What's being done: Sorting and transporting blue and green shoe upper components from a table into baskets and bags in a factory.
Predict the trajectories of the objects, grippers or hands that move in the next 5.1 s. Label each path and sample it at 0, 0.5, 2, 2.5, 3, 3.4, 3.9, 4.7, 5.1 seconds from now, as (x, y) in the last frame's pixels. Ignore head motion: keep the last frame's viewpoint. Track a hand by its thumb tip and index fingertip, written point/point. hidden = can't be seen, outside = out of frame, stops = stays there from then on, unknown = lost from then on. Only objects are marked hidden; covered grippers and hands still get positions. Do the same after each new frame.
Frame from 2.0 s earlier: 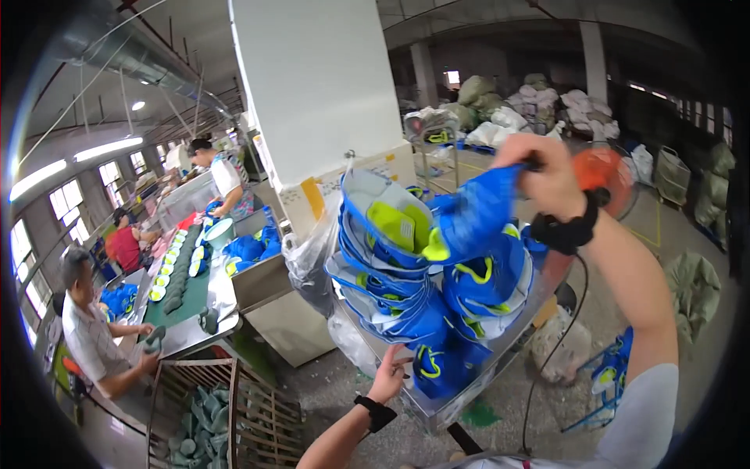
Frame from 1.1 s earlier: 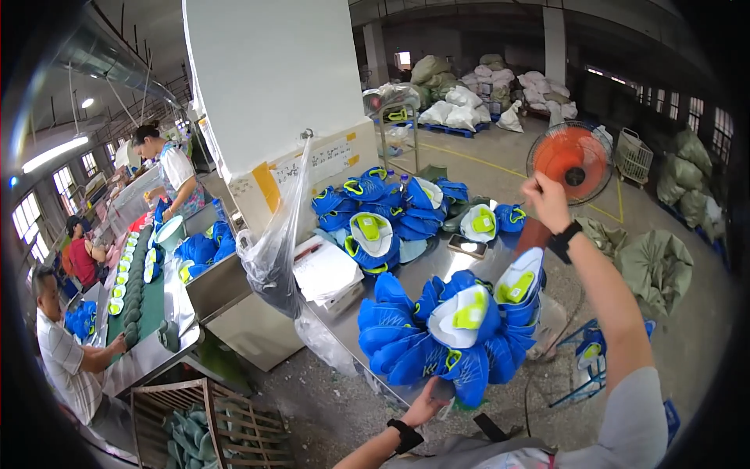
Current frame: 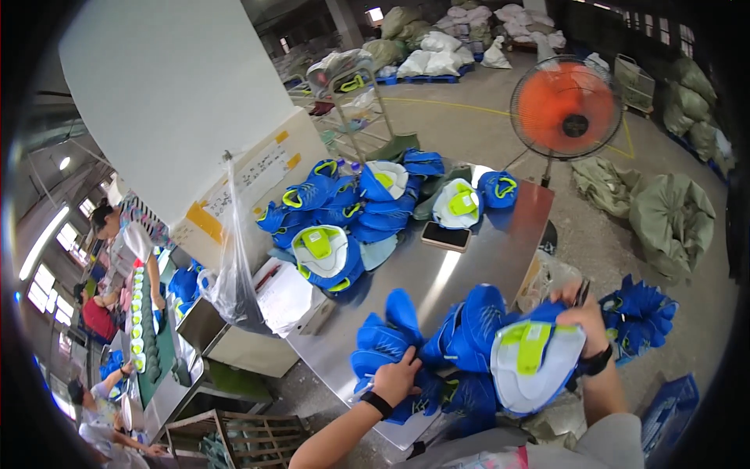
stack of blue shoe uppers: (389, 349) (356, 348) (370, 358) (368, 372) (366, 372) (365, 370) (372, 365) (375, 381) (365, 363)
strung stack of blue shoe uppers: (492, 352) (437, 316) (430, 286) (436, 287) (445, 303) (443, 294) (443, 300) (437, 305) (426, 294)
white tie string: hidden hidden hidden hidden hidden hidden (348, 333) (368, 307) (379, 285)
small dark thread snips: (582, 293) hidden hidden hidden hidden hidden (402, 267) hidden hidden
left hand: (418, 390)/(415, 363) (398, 396)/(378, 377) (434, 393)/(406, 387) (394, 435)/(381, 436) (393, 327)/(383, 316) (384, 332)/(382, 319) (382, 312)/(367, 297) (365, 317)/(359, 320) (380, 319)/(368, 317)
right hand: (558, 320)/(567, 295) (451, 278)/(453, 269) (465, 344)/(447, 319) (502, 325)/(479, 327) (361, 308)/(357, 285) (396, 247)/(404, 233) (402, 272)/(397, 266) (388, 270)/(383, 269) (370, 248)/(373, 250)

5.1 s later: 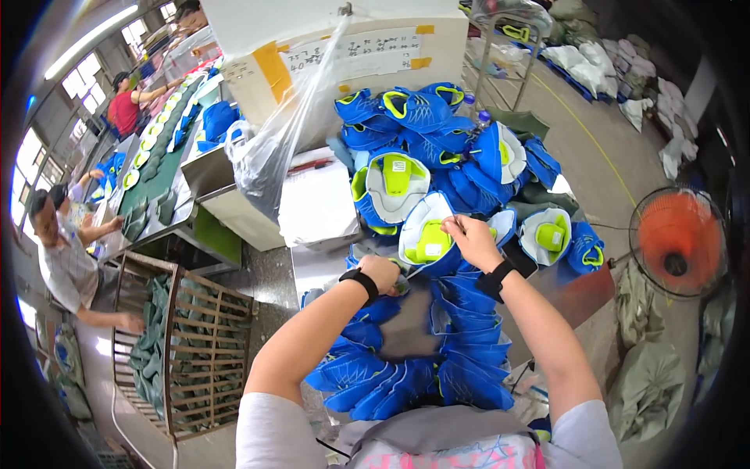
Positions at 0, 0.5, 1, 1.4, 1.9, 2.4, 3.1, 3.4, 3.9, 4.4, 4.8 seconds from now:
stack of blue shoe uppers: (357, 346) (362, 333) (359, 346) (368, 337) (365, 334) (365, 346) (365, 346) (365, 346) (365, 346) (343, 349) (333, 331)
strung stack of blue shoe uppers: (469, 322) (474, 308) (466, 303) (470, 302) (469, 305) (468, 339) (474, 330) (474, 314) (490, 326) (468, 339) (463, 338)
white tie string: (424, 265) (397, 267) (388, 278) (389, 272) (391, 270) (418, 268) (473, 249) (525, 232) (537, 231) (520, 230) hidden
small dark thread snips: hidden (415, 275) (400, 292) (400, 283) (402, 274) (454, 256) (503, 236) (571, 232) hidden hidden hidden
left hand: (399, 296)/(387, 282) (396, 262)/(394, 268) (391, 258)/(391, 262) (394, 254)/(394, 258) (399, 253)/(397, 255) (421, 246)/(413, 251) (481, 246)/(474, 243) (475, 245)/(466, 237) (466, 311)/(464, 294) (407, 420)/(352, 394) (353, 378)/(336, 340)
right hand: (446, 226)/(445, 227) (413, 285)/(416, 274) (403, 303)/(404, 295) (404, 290)/(404, 293) (400, 282)/(406, 292) (439, 257)/(438, 245) (494, 238)/(490, 244) (562, 226)/(553, 232) (570, 255)/(573, 249) (426, 377)/(424, 356) (440, 374)/(433, 362)

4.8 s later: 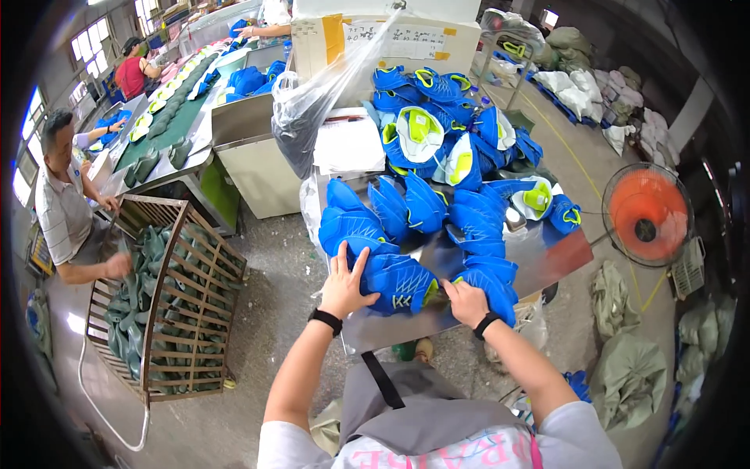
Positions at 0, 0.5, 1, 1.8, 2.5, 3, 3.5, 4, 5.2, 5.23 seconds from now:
stack of blue shoe uppers: (366, 240) (359, 236) (360, 244) (356, 250) (228, 208) (181, 94) (227, 61) (249, 77) hidden hidden
left hand: (375, 295)/(368, 247) (345, 298)/(339, 246) (345, 298)/(323, 245) (338, 290)/(334, 234) (213, 261)/(206, 206) (175, 145)/(147, 119) (218, 89)/(200, 70) (241, 97)/(241, 79) (398, 295)/(400, 298) (402, 300)/(405, 302)
right hand: (455, 296)/(449, 284) (452, 283)/(440, 277) (402, 218)/(404, 212) (404, 242)/(408, 242) (264, 183)/(275, 178) (195, 72)/(190, 67) (239, 40)/(238, 39) (278, 63)/(281, 65) (295, 399)/(298, 397) (295, 404)/(299, 402)

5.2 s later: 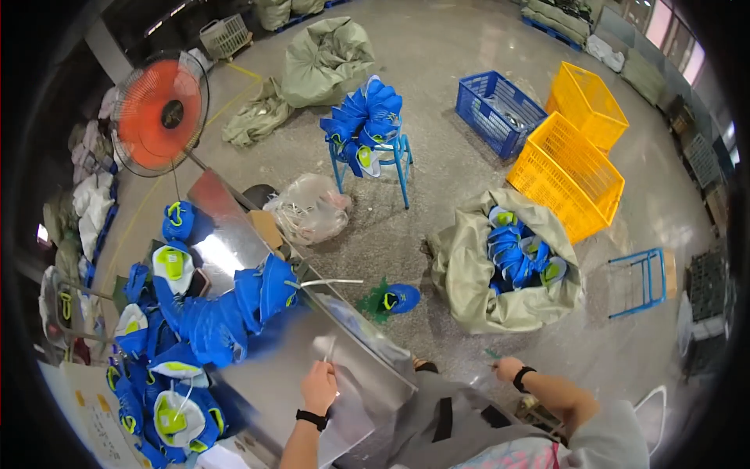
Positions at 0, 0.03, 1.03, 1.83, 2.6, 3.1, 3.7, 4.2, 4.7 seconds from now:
strung stack of blue shoe uppers: (229, 311) (229, 311) (229, 311) (229, 311) (233, 313) (222, 349) outside (679, 382) (703, 302)
single blue shoe upper: (401, 299) (401, 299) (385, 262) (337, 302) (306, 318) (280, 217) (313, 441) outside hidden
white tie string: (328, 283) (328, 283) hidden (326, 275) (190, 377) (172, 436) outside outside (673, 393)
left hand: (331, 374)/(333, 370) (334, 367)/(334, 363) (347, 384)/(335, 369) (299, 357)/(290, 352) (201, 365)/(203, 369) (159, 439)/(164, 437) outside (683, 308)/(679, 313) (675, 221)/(675, 228)
right hand: (496, 372)/(492, 370) (500, 368)/(496, 365) (404, 297)/(403, 297) (362, 279)/(335, 280) (338, 290)/(328, 286) (311, 192)/(306, 200) outside unknown

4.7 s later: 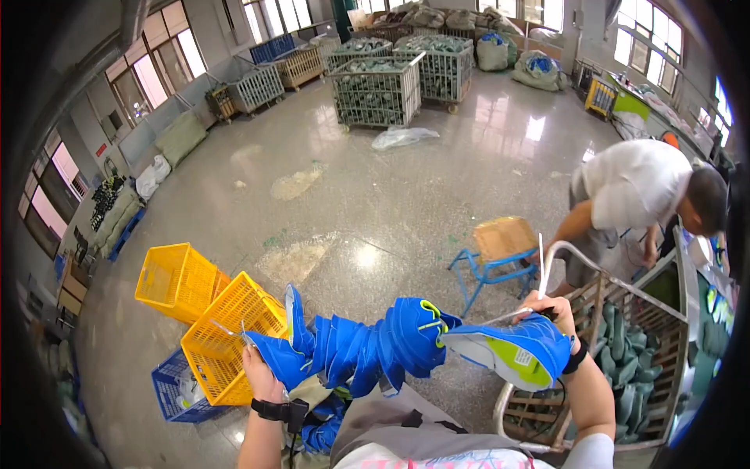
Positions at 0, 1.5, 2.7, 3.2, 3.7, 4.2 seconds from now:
strung stack of blue shoe uppers: (357, 346) (506, 103) hidden hidden (716, 159) (721, 221)
single blue shoe upper: (516, 349) (532, 117) (634, 144) (664, 148) (713, 163) (705, 215)
white tie string: (504, 317) (499, 111) (645, 158) (673, 159) (713, 161) (714, 220)
small dark thread snips: (546, 312) (546, 123) hidden hidden hidden hidden
left hand: (250, 342)/(259, 341) (494, 114)/(493, 119) (616, 126)/(617, 127) (659, 139)/(659, 143) (713, 161)/(715, 165) (717, 219)/(717, 221)
right hand: (520, 325)/(519, 317) (542, 124)/(543, 120) (636, 148)/(636, 150) (666, 152)/(667, 155) (716, 165)/(717, 164) (706, 217)/(706, 218)

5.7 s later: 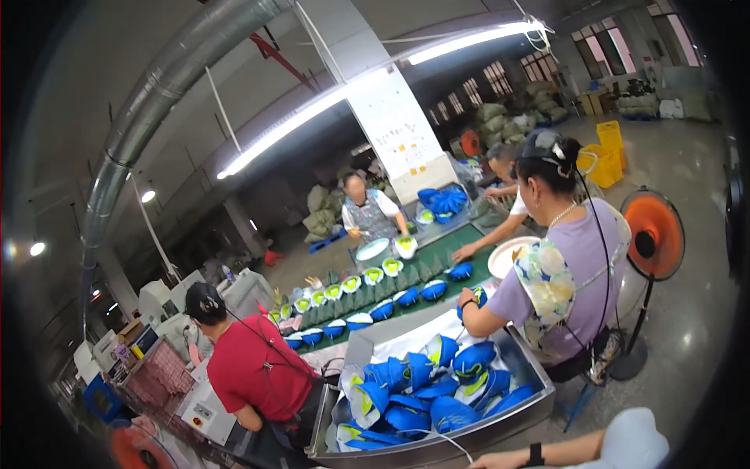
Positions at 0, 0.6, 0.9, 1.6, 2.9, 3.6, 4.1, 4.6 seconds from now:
white tie string: (443, 439) (588, 442) (535, 435) (610, 437) hidden (698, 218) (672, 168) (636, 164)
small dark thread snips: hidden (624, 427) (631, 429) (644, 434) hidden hidden (677, 169) (641, 157)
left hand: outside outside (521, 450)/(517, 452) (549, 453)/(546, 453) unknown
right hand: outside (619, 423)/(612, 433) (596, 462)/(594, 455) (639, 426)/(642, 423) unknown

